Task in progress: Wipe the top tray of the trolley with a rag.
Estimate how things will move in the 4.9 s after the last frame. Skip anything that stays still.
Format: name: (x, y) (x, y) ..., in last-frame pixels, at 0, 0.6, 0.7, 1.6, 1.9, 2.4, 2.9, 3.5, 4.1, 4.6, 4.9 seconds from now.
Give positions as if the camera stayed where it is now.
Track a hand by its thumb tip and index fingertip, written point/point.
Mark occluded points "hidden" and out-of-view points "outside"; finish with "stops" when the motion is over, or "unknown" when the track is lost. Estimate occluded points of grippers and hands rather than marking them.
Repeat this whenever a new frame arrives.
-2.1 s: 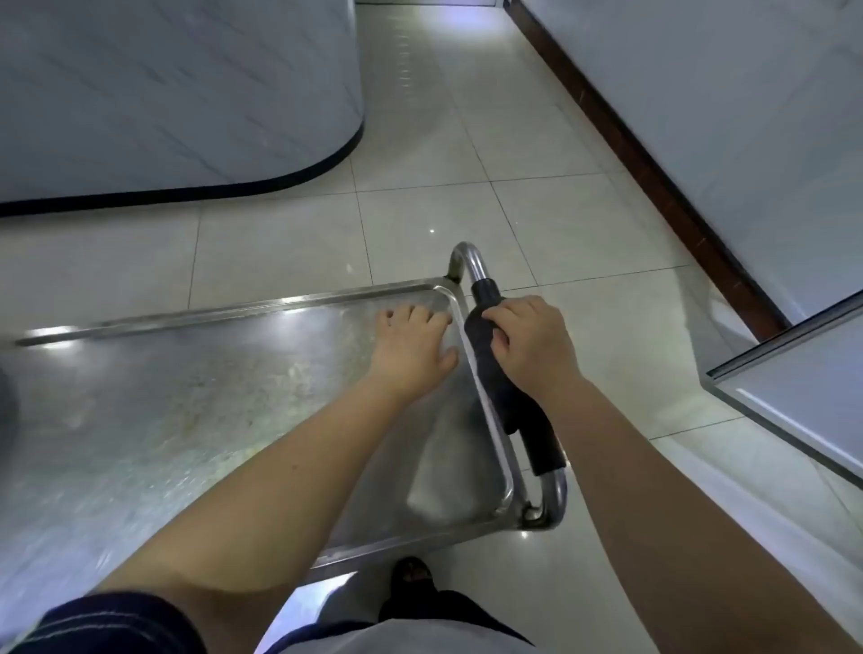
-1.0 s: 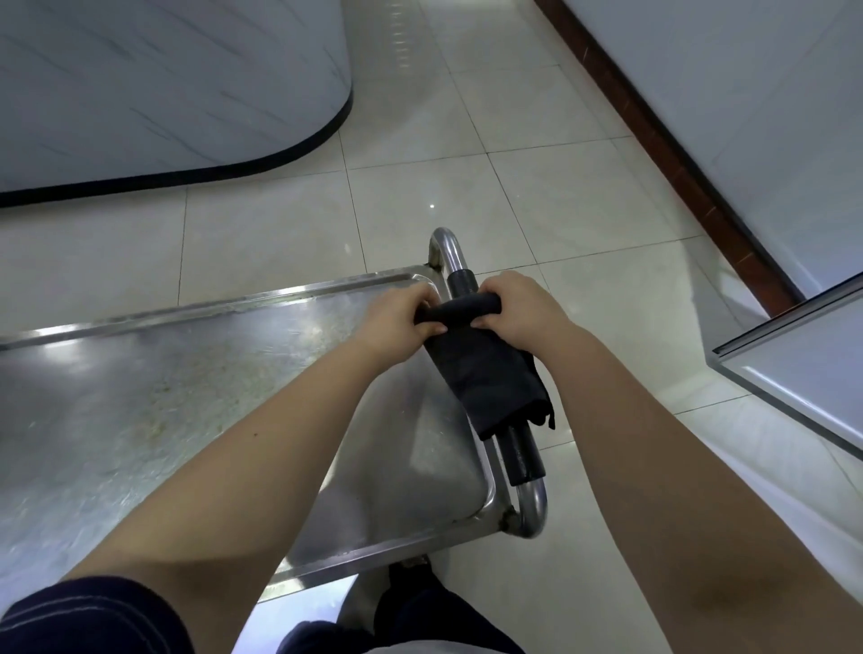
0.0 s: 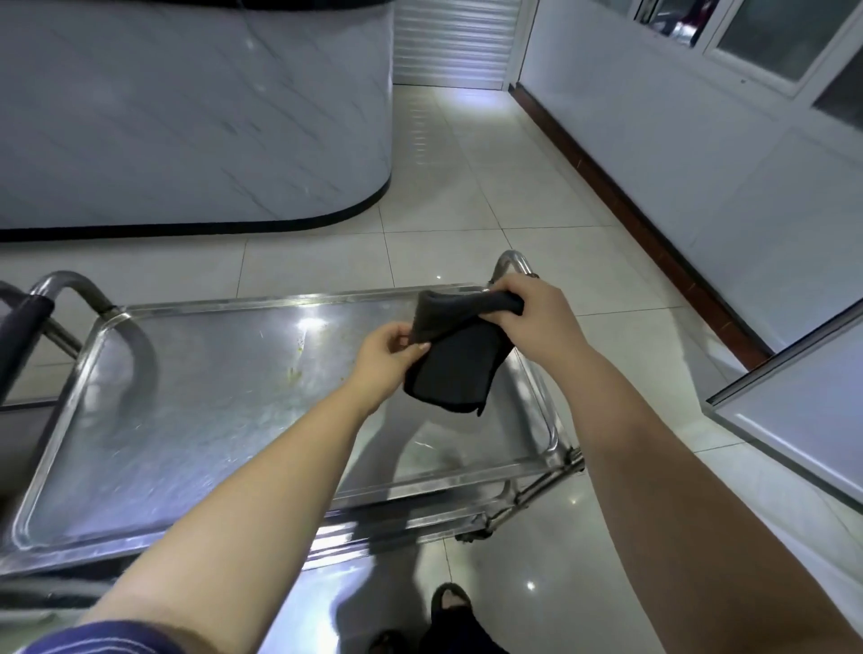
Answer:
dark grey rag: (458, 351) (467, 344) (470, 373) (497, 418) (483, 427) (481, 422) (486, 418) (460, 381) (425, 311) (411, 313) (470, 308)
left hand: (423, 343)/(421, 337) (450, 307)/(450, 296) (451, 332)/(453, 317) (452, 398)/(458, 388) (439, 407)/(439, 391) (395, 381)/(390, 359) (382, 351)/(379, 331) (380, 351)/(375, 328) (379, 351)/(371, 328) (368, 347)/(361, 324) (329, 338)/(321, 320)
right hand: (486, 312)/(489, 306) (469, 365)/(479, 302) (456, 363)/(472, 312) (518, 385)/(507, 385) (497, 403)/(486, 385) (458, 429)/(463, 392) (456, 424)/(462, 395) (433, 389)/(438, 363) (400, 315)/(407, 294) (386, 316)/(393, 296) (447, 306)/(459, 291)

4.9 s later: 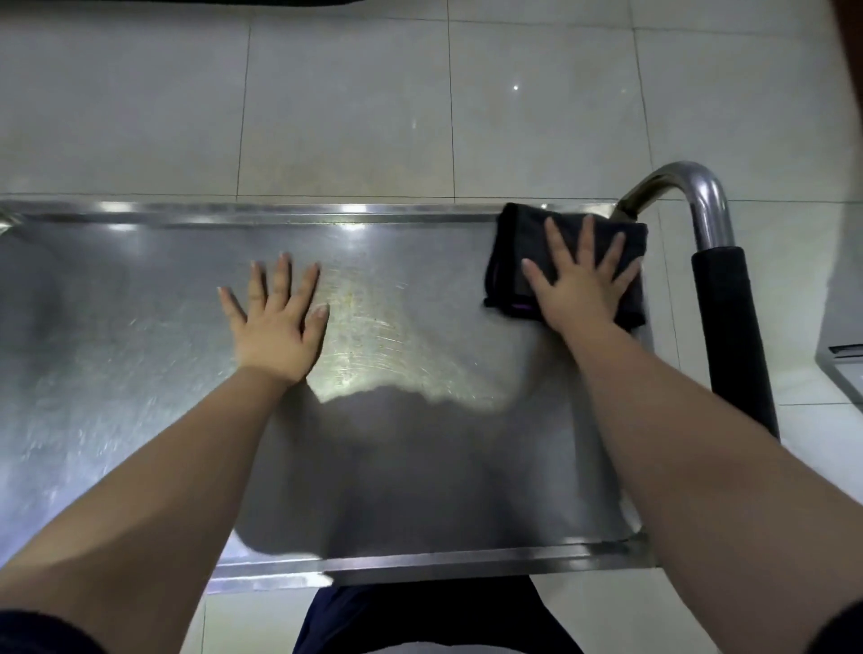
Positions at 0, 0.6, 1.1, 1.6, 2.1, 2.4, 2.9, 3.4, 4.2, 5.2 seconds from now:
dark grey rag: (566, 266) (567, 274) (568, 324) (529, 365) (438, 412) (507, 404) (607, 420) (540, 470) (606, 498) (385, 330)
left hand: (319, 303)/(309, 263) (323, 303)/(314, 261) (324, 303)/(314, 263) (323, 304)/(314, 263) (320, 304)/(312, 264) (333, 306)/(327, 267) (345, 367)/(340, 326) (339, 367)/(335, 326) (344, 369)/(339, 327) (262, 337)/(247, 294)
right hand: (527, 260)/(553, 224) (525, 262)/(560, 227) (527, 311)/(562, 274) (489, 363)/(513, 317) (421, 423)/(432, 366) (460, 400)/(495, 353) (562, 412)/(595, 367) (501, 476)/(519, 421) (576, 498)/(603, 444) (342, 347)/(353, 292)

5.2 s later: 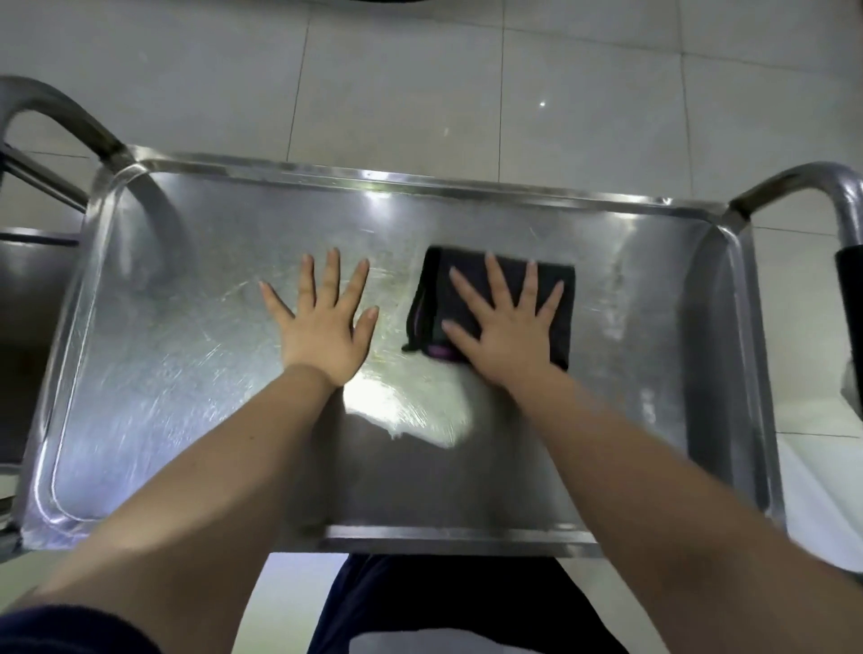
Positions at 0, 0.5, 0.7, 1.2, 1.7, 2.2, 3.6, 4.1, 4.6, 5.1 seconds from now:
dark grey rag: (492, 307) (477, 439) (467, 394) (468, 414) (461, 231) (462, 461) (407, 452) (298, 429) (328, 365) (435, 288)
left hand: (370, 303)/(356, 260) (369, 300)/(357, 258) (367, 301)/(356, 259) (366, 298)/(359, 257) (363, 297)/(354, 256) (365, 295)/(355, 255) (249, 285)/(251, 243) (251, 282)/(251, 239) (250, 275)/(258, 235) (258, 274)/(257, 233)
right hand: (448, 320)/(462, 267) (433, 474)/(429, 412) (428, 398)/(424, 340) (426, 453)/(421, 389) (416, 248)/(436, 200) (422, 501)/(416, 437) (360, 464)/(387, 405) (262, 450)/(278, 384) (269, 382)/(300, 323) (367, 264)/(417, 235)

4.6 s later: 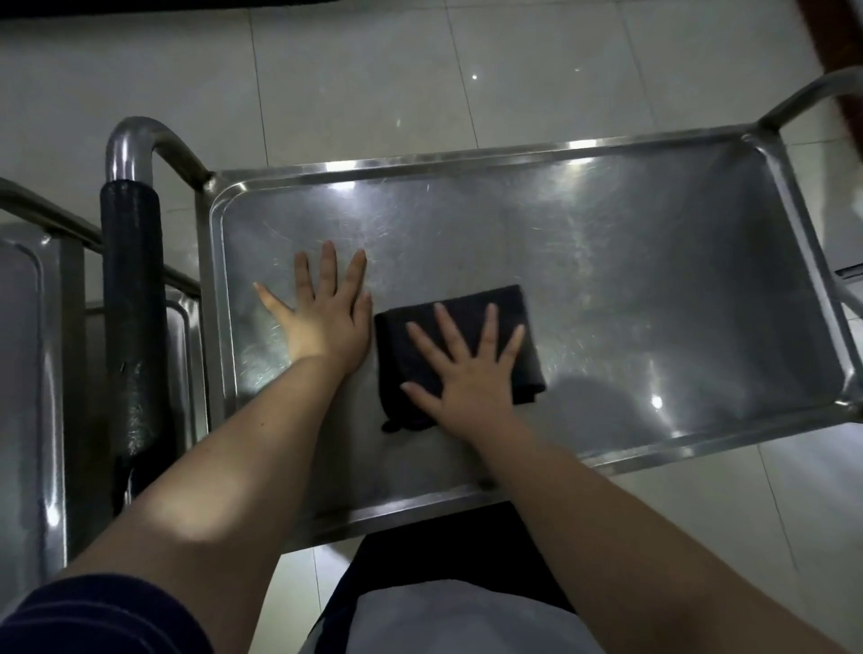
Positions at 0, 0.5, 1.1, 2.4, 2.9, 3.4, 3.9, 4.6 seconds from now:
dark grey rag: (458, 356) (535, 264) (513, 214) (418, 232) (401, 246) (396, 381) (314, 314) (300, 377)
left hand: (362, 290)/(354, 252) (368, 288)/(353, 250) (370, 292)/(354, 249) (473, 221)/(455, 181) (458, 259)/(432, 215) (452, 379)/(421, 334) (371, 300)/(335, 251) (361, 374)/(324, 327)
right hand: (409, 385)/(420, 324) (469, 255)/(500, 218) (449, 215)/(474, 179) (488, 227)/(492, 194) (480, 233)/(482, 194) (407, 237)/(396, 198) (404, 240)/(397, 202) (394, 242)/(385, 204)

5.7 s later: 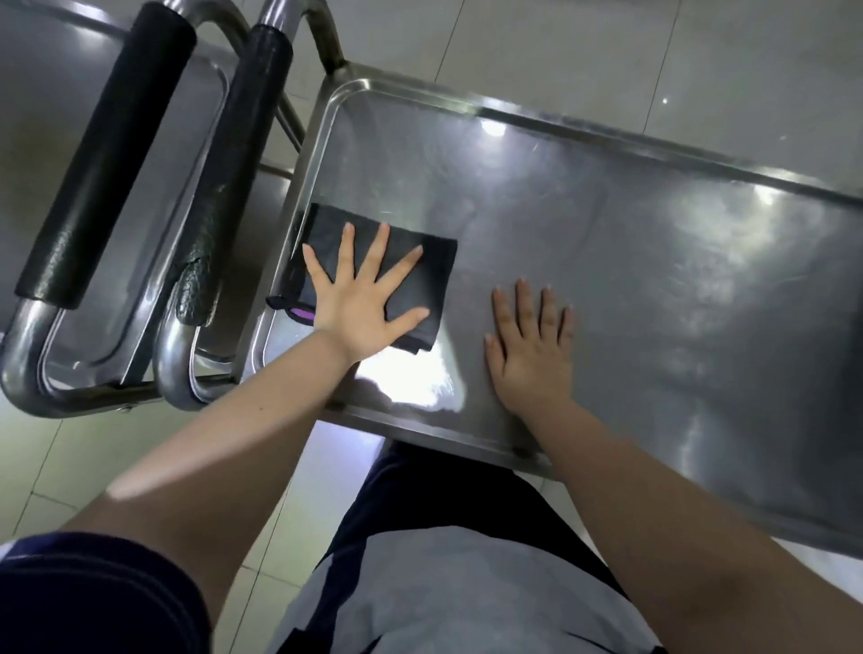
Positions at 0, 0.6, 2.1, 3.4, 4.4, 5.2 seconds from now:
dark grey rag: (368, 278) (324, 343) (557, 398) (777, 452) outside (846, 344)
left hand: (418, 314)/(408, 255) (385, 372)/(370, 309) (528, 285)/(533, 249) (688, 341)/(698, 301) (726, 342)/(742, 302) (730, 338)/(741, 302)
right hand: (492, 335)/(504, 293) (557, 350)/(575, 308) (499, 415)/(513, 357) (713, 450)/(739, 394) (840, 259)/outside (797, 305)/(828, 276)

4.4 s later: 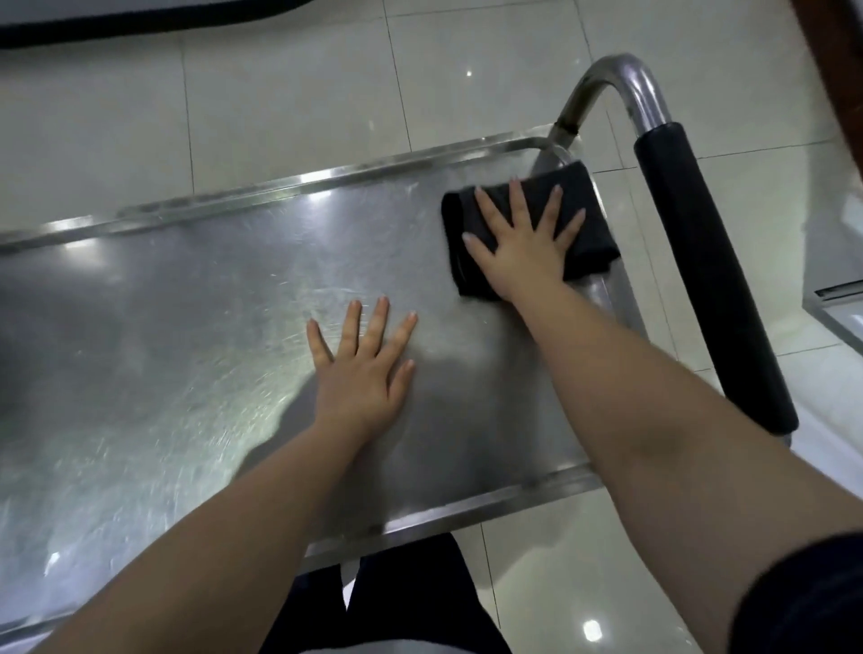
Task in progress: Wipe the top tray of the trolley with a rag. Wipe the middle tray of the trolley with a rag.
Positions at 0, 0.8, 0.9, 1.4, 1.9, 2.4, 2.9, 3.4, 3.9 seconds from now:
dark grey rag: (529, 231) (508, 306) (498, 248) (451, 430) (439, 445) (384, 461) outside outside (375, 577)
left hand: (407, 358)/(405, 312) (404, 355)/(403, 312) (404, 355)/(401, 310) (328, 378)/(321, 335) (410, 409)/(404, 375) (329, 453)/(336, 437) outside outside (335, 573)/(341, 560)
right hand: (467, 230)/(485, 187) (446, 294)/(468, 250) (439, 247)/(463, 205) (388, 447)/(402, 388) (463, 393)/(447, 360) (459, 438)/(435, 420) outside outside (416, 567)/(402, 552)

